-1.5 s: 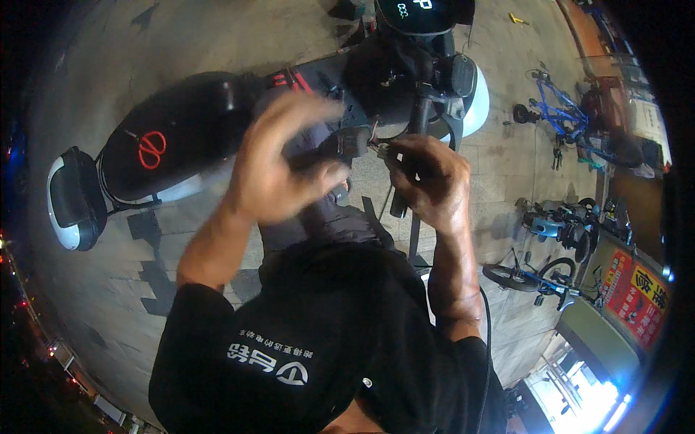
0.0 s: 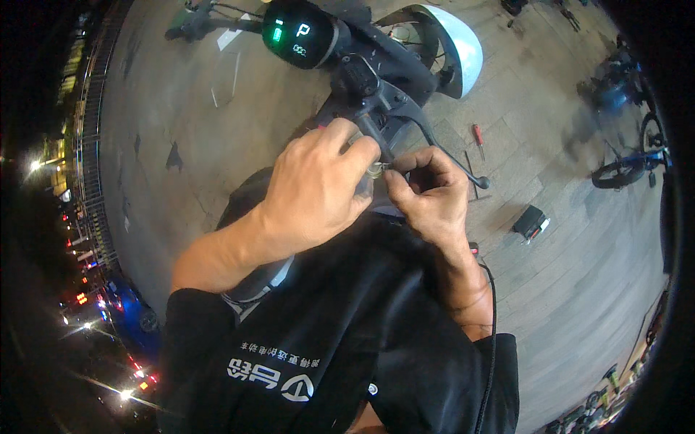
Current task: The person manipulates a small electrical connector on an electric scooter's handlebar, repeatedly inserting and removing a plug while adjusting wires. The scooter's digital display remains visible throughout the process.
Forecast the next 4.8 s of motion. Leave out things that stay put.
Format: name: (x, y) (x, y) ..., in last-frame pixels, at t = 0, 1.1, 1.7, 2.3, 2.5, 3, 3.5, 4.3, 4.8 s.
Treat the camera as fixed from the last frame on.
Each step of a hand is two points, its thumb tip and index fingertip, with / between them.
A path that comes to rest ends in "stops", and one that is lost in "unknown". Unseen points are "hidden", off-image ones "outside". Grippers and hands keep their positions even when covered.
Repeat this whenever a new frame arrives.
black throttle grip with switch housing and wired white connector: (366, 178) (367, 176) (360, 175) (351, 174) (346, 173) (343, 174) (341, 175) (346, 178) (360, 185)
right hand: (388, 174)/(397, 168) (389, 168)/(392, 160) (385, 163)/(387, 156) (385, 166)/(383, 160) (384, 169)/(383, 164) (385, 170)/(385, 163) (383, 171)/(383, 166) (390, 168)/(387, 163) (392, 173)/(393, 174)

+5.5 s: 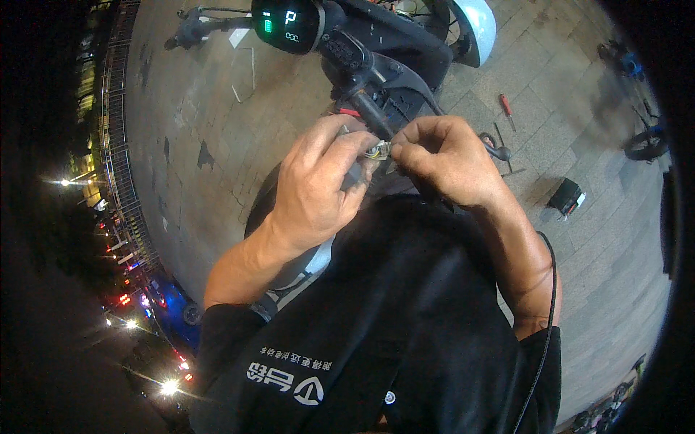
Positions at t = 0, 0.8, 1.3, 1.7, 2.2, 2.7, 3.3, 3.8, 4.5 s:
black throttle grip with switch housing and wired white connector: (355, 170) (356, 173) (348, 171) (354, 170) (356, 168) (352, 169) (365, 169) (344, 161) (341, 160)
small black plug: hidden hidden hidden (389, 145) (388, 153) (388, 150) (392, 147) (434, 137) (398, 142)
right hand: (398, 153)/(400, 155) (399, 159)/(400, 161) (393, 152)/(395, 157) (394, 149)/(396, 158) (393, 155)/(397, 158) (392, 154)/(398, 159) (393, 152)/(401, 156) (436, 141)/(417, 120) (405, 137)/(403, 123)

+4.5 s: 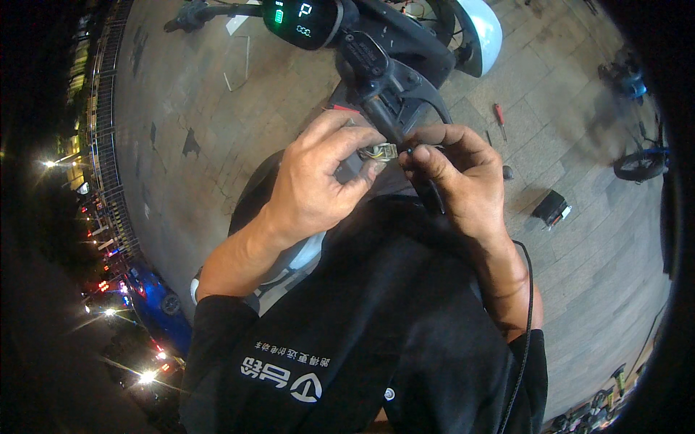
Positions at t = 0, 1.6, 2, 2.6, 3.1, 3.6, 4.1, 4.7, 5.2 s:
black throttle grip with switch housing and wired white connector: (351, 166) (359, 172) (360, 171) (363, 173) (361, 175) (352, 178) (339, 167) (337, 177) (334, 173)
small black plug: (410, 153) (398, 159) (398, 157) (395, 157) (394, 157) (389, 160) (386, 163) hidden hidden
left hand: (370, 164)/(378, 140) (371, 166)/(380, 143) (370, 168)/(381, 144) (366, 170)/(382, 145) (370, 171)/(380, 145) (365, 174)/(375, 142) (365, 176)/(342, 113) (330, 144)/(333, 127) (320, 134)/(317, 123)
right hand: (419, 149)/(416, 134) (408, 163)/(406, 151) (409, 163)/(408, 156) (402, 161)/(408, 159) (402, 160)/(393, 153) (395, 162)/(391, 154) (390, 167)/(389, 156) (375, 139)/(374, 127) (366, 144)/(366, 123)

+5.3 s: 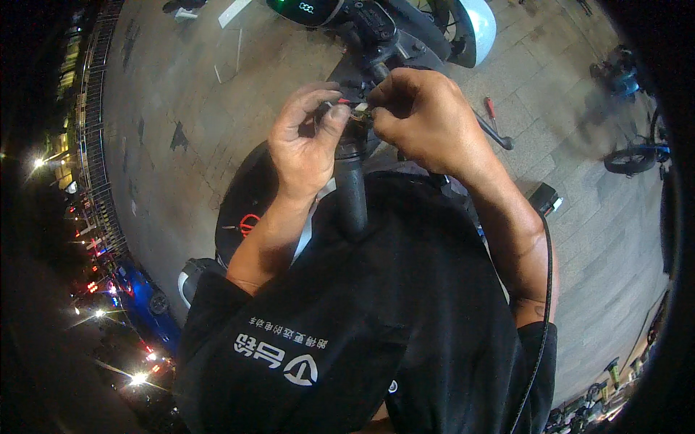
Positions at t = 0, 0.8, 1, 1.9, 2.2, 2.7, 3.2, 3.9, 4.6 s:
black throttle grip with switch housing and wired white connector: (350, 143) (355, 157) (358, 156) (358, 148) (357, 153) (352, 151) (363, 154) (351, 140) (343, 137)
small black plug: hidden (384, 134) (387, 133) (396, 131) (396, 133) (398, 145) (397, 142) (390, 131) (421, 113)
left hand: (343, 112)/(337, 98) (329, 134)/(333, 107) (323, 131)/(332, 109) (328, 129)/(349, 92) (334, 132)/(356, 95) (376, 170)/(371, 112) (380, 157)/(380, 126) (376, 144)/(370, 116) (371, 135)/(363, 114)
right hand: (382, 113)/(381, 96) (399, 134)/(396, 123) (401, 134)/(398, 123) (409, 133)/(405, 123) (407, 131)/(404, 122) (410, 146)/(409, 136) (404, 141)/(401, 131) (401, 130)/(391, 117) (424, 109)/(408, 94)

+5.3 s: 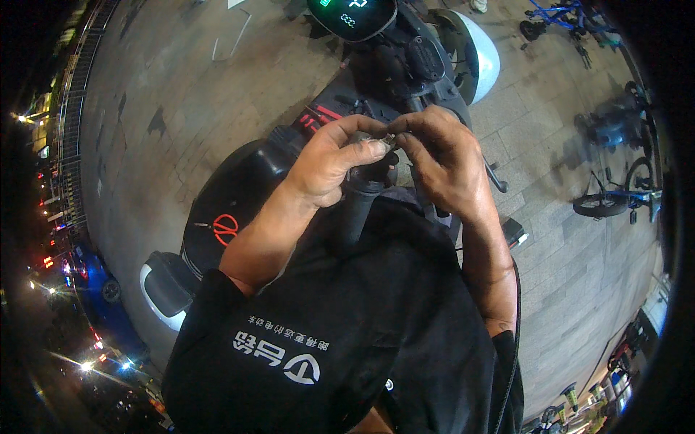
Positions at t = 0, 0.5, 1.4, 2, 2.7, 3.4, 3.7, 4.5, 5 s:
black throttle grip with switch housing and wired white connector: (371, 169) (371, 164) (371, 169) (374, 170) (377, 159) (393, 182) (402, 183) (406, 189) (408, 176)
small black plug: (395, 138) (394, 132) (414, 139) (415, 145) (423, 159) (430, 171) (430, 172) hidden hidden
left hand: (376, 143)/(387, 131) (378, 133)/(395, 129) (377, 139)/(391, 131) (392, 155)/(399, 134) (403, 169)/(404, 145) (410, 182)/(414, 157) (411, 183)/(416, 159) (413, 183)/(420, 163) (414, 174)/(419, 151)
right hand: (405, 142)/(401, 127) (408, 131)/(401, 124) (427, 148)/(424, 131) (426, 153)/(425, 144) (485, 180)/(462, 183) (431, 176)/(432, 176) (433, 181)/(436, 179) (430, 180)/(437, 185) (429, 177)/(434, 178)

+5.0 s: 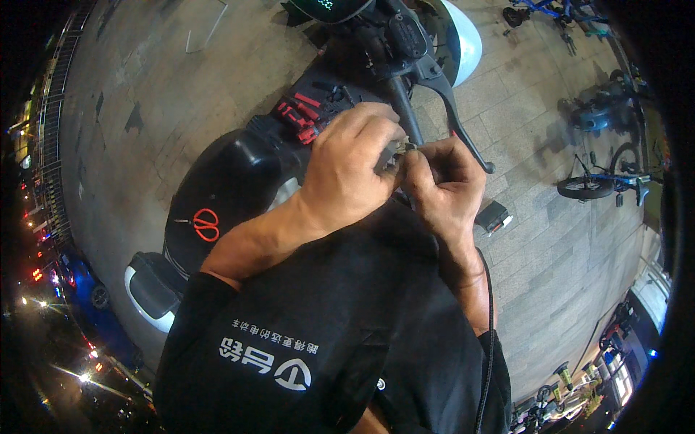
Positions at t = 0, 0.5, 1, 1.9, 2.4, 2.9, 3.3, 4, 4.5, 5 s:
black throttle grip with switch housing and wired white connector: (388, 157) (357, 135) (358, 141) (366, 139) (388, 151) (385, 150) (388, 157) (383, 160) stops
small black plug: hidden hidden hidden hidden hidden (472, 152) (434, 153) (423, 158) stops
left hand: (394, 155)/(398, 131) (385, 142)/(386, 119) (386, 150)/(392, 127) (388, 149)/(397, 123) (418, 161)/(426, 131) (410, 159)/(408, 134) (409, 163)/(410, 137) (408, 169)/(412, 143) stops
right hand: (410, 157)/(415, 159) (449, 158)/(443, 127) (421, 143)/(404, 143) (439, 140)/(413, 135) (436, 152)/(417, 145) (476, 158)/(468, 137) (442, 161)/(441, 146) (428, 166)/(431, 153) (431, 165)/(432, 152) (429, 168)/(430, 158)

